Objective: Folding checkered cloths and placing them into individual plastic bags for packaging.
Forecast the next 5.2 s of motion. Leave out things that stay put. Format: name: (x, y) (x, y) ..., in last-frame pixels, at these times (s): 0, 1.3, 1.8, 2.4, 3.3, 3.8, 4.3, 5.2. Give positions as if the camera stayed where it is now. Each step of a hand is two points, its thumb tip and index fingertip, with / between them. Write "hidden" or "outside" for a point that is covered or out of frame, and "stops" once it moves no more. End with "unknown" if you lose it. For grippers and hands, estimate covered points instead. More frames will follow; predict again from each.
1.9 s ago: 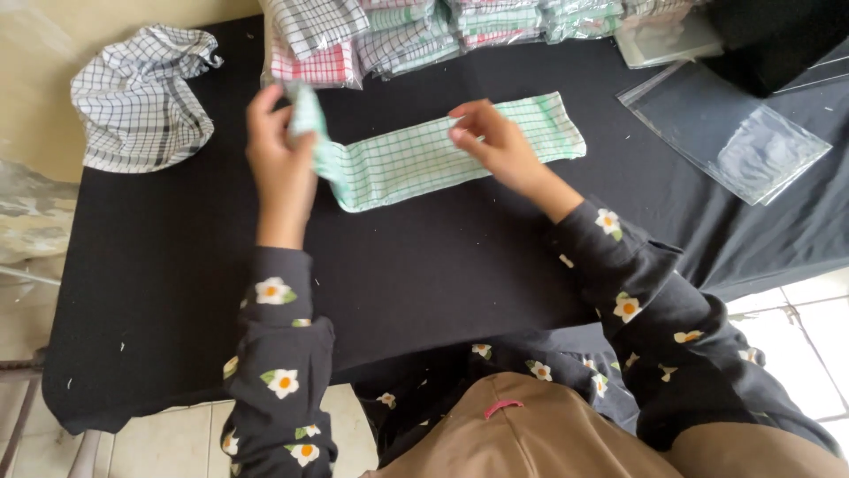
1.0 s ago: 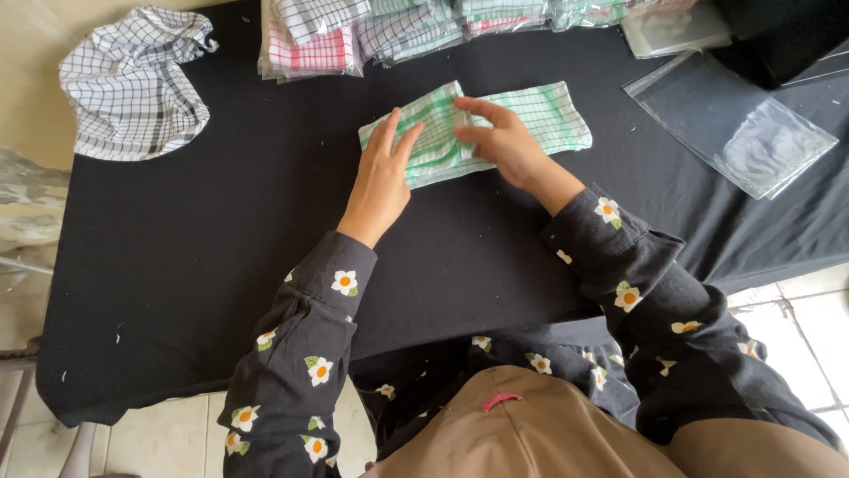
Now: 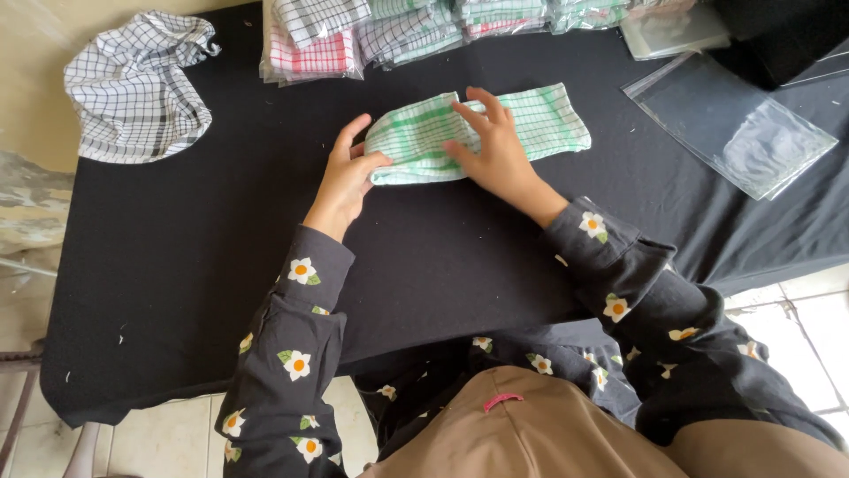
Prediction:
clear plastic bag: (731, 125) (731, 125) (731, 125) (740, 126) (472, 104) (378, 135) (368, 138) (440, 128)
left hand: (392, 161)/(367, 115) (462, 172)/(456, 138) (460, 177)/(453, 144) (460, 178)/(452, 145) (378, 124)/(396, 104) (393, 126)/(361, 92) (387, 123)/(340, 91) (439, 159)/(437, 134)
right hand: (448, 145)/(454, 103) (486, 114)/(460, 123) (554, 49)/(566, 25) (681, 96)/(683, 83) (459, 125)/(449, 129) (440, 157)/(449, 97) (414, 187)/(426, 112) (466, 118)/(461, 115)

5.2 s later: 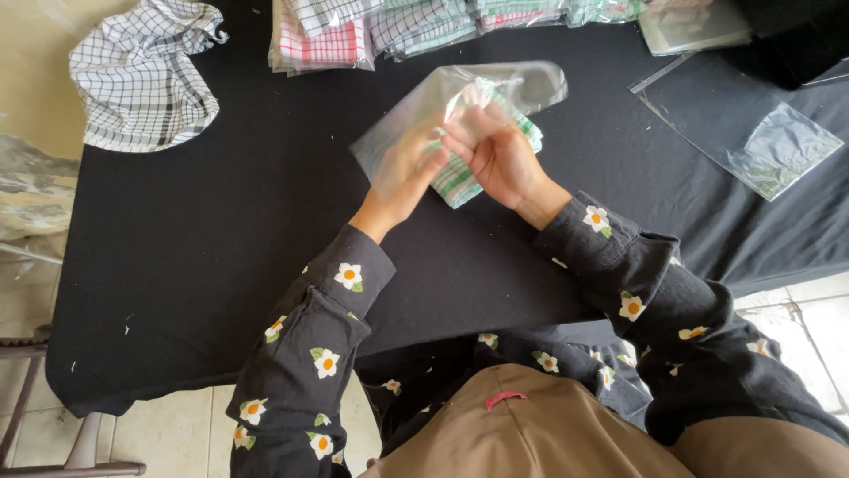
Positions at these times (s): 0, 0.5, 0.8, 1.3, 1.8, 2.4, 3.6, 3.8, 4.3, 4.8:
green and white checkered cloth: (475, 142) (475, 142) (475, 142) (475, 142) (470, 146) (503, 142) (455, 149) (448, 159) (442, 166) (446, 169)
clear plastic bag: (451, 119) (380, 123) (373, 94) (349, 95) (328, 109) (330, 99) (341, 75) (345, 69) (355, 75) (367, 80)
left hand: (449, 152)/(447, 126) (370, 116)/(359, 92) (328, 103)/(341, 109) (383, 118)/(358, 96) (359, 134)/(345, 107) (384, 128)/(335, 87) (391, 115)/(370, 74) (392, 115)/(375, 81) (414, 133)/(389, 83) (425, 130)/(417, 104)
right hand: (477, 110)/(472, 107) (436, 153)/(424, 140) (428, 169)/(416, 155) (436, 153)/(431, 134) (474, 143)/(463, 113) (493, 156)/(529, 144) (482, 105)/(455, 120) (460, 113)/(446, 134) (450, 131)/(446, 115) (452, 115)/(440, 143)

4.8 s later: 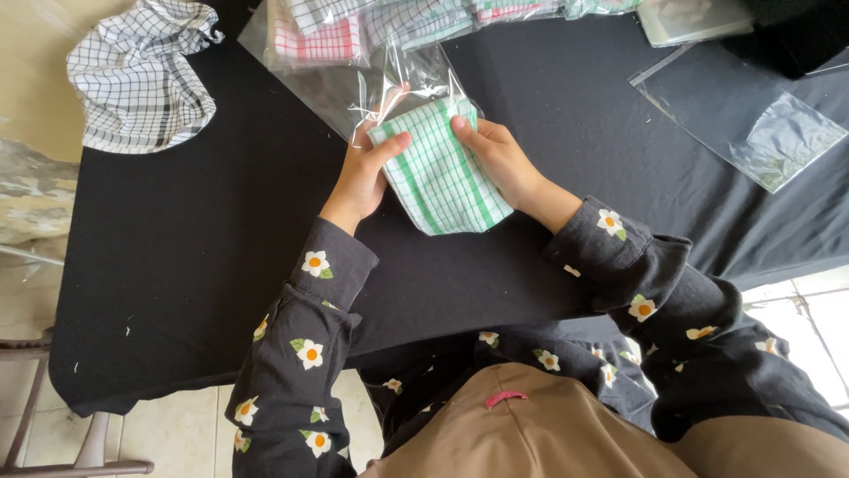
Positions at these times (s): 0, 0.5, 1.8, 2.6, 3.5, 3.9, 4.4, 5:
green and white checkered cloth: (439, 166) (441, 171) (445, 130) (436, 142) (431, 144) (431, 131) (423, 143) (416, 140)
clear plastic bag: (358, 77) (370, 71) (342, 100) (326, 102) (365, 98) (386, 70) (400, 78) (396, 101)
left hand: (419, 127)/(411, 101) (418, 151)/(416, 103) (387, 114)/(369, 82) (377, 118)/(369, 93) (404, 125)/(434, 117) (344, 113)/(356, 86) (407, 127)/(412, 101) (348, 120)/(386, 114)
right hand: (446, 112)/(435, 140) (441, 123)/(435, 152) (460, 124)/(437, 110) (419, 226)/(408, 137) (425, 186)/(400, 139) (436, 144)/(421, 109) (431, 165)/(414, 112) (406, 207)/(390, 146)

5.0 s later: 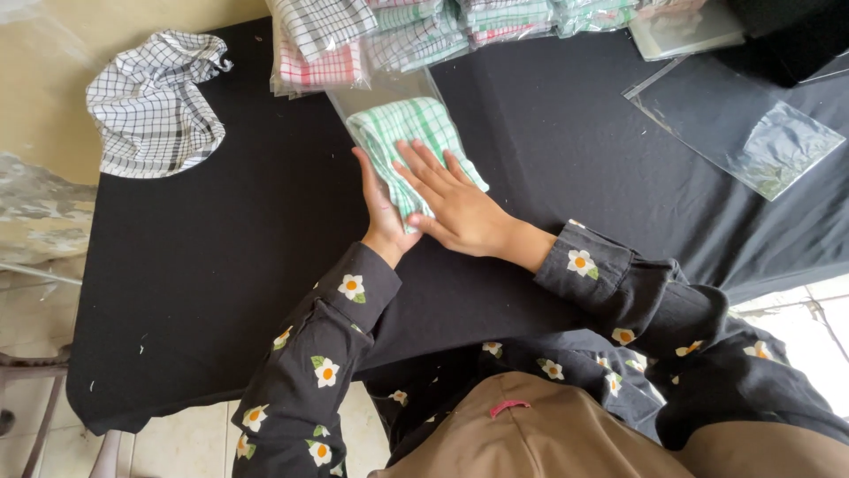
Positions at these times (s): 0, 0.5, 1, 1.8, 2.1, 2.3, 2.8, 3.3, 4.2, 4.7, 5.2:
green and white checkered cloth: (415, 159) (428, 137) (432, 146) (397, 124) (401, 105) (441, 117) (446, 162) (430, 166) (348, 37) outside (316, 5)
clear plastic bag: (395, 122) (418, 112) (432, 150) (402, 121) (409, 100) (452, 104) (446, 136) (426, 149) (348, 37) outside (316, 5)
left hand: (349, 142)/(387, 134) (366, 145)/(425, 128) (379, 148)/(447, 136) (363, 144)/(353, 105) (375, 149)/(360, 109) (353, 129)/(398, 129) (422, 144)/(416, 122) (400, 143)/(392, 146) (328, 87)/(303, 58) outside (266, 44)/(246, 47)
right hand: (407, 223)/(390, 165) (423, 186)/(407, 138) (417, 187)/(397, 141) (487, 123)/(487, 126) (471, 122)/(451, 134) (482, 105)/(466, 99) (483, 117)/(469, 110) (458, 185)/(461, 88) (467, 143)/(485, 97) (468, 149)/(478, 113) (465, 151)/(476, 119)

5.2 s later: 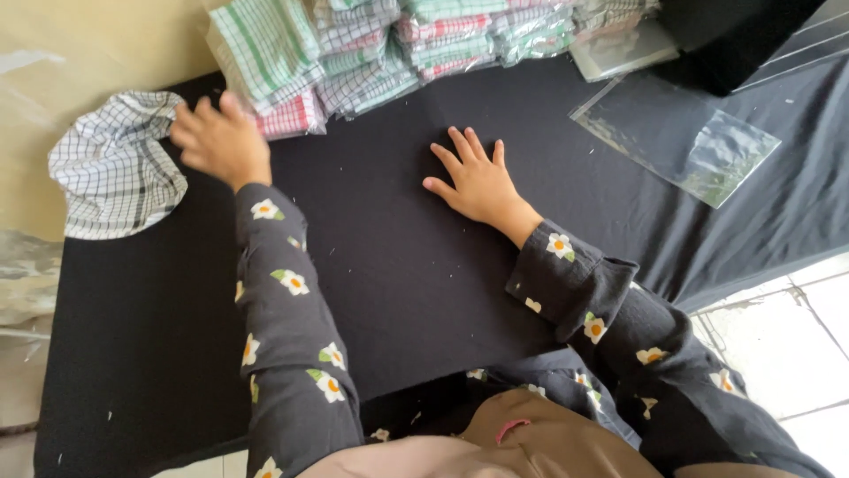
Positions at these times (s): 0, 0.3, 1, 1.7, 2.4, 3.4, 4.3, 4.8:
black and white checkered cloth: (117, 167) (112, 171) (212, 215) (360, 211) (349, 203) (377, 180) (398, 205) (379, 201)
left hand: (223, 96)/(205, 100) (202, 191)/(180, 202) (414, 225)/(419, 227) (506, 299)/(538, 303) (492, 217)/(466, 147) (221, 192)/(235, 205) (238, 273)/(255, 276) (260, 211)/(251, 179)
right hand: (424, 182)/(434, 148) (421, 183)/(431, 150) (418, 180)/(421, 166) (462, 119)/(463, 119) (461, 185)/(450, 184) (495, 134)/(500, 130) (531, 165)/(548, 178) (510, 147)/(519, 144)

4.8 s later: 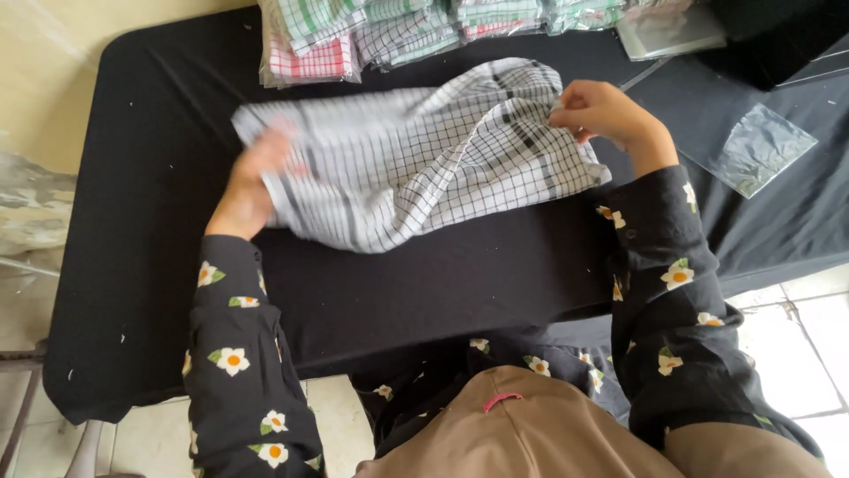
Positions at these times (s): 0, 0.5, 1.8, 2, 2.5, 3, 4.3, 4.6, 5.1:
left hand: (288, 159)/(281, 126) (276, 222)/(295, 197) (269, 179)/(279, 200) (277, 192)/(279, 160) (271, 155)/(281, 137) (247, 153)/(245, 158) (332, 206)/(331, 199) (420, 234)/(414, 227) (368, 223)/(374, 211)
right hand: (551, 121)/(560, 119) (548, 171)/(546, 151) (601, 161)/(572, 133) (559, 133)/(550, 120) (549, 117)/(550, 73) (537, 104)/(544, 70) (535, 147)/(549, 126) (438, 240)/(436, 205) (511, 179)/(493, 164)

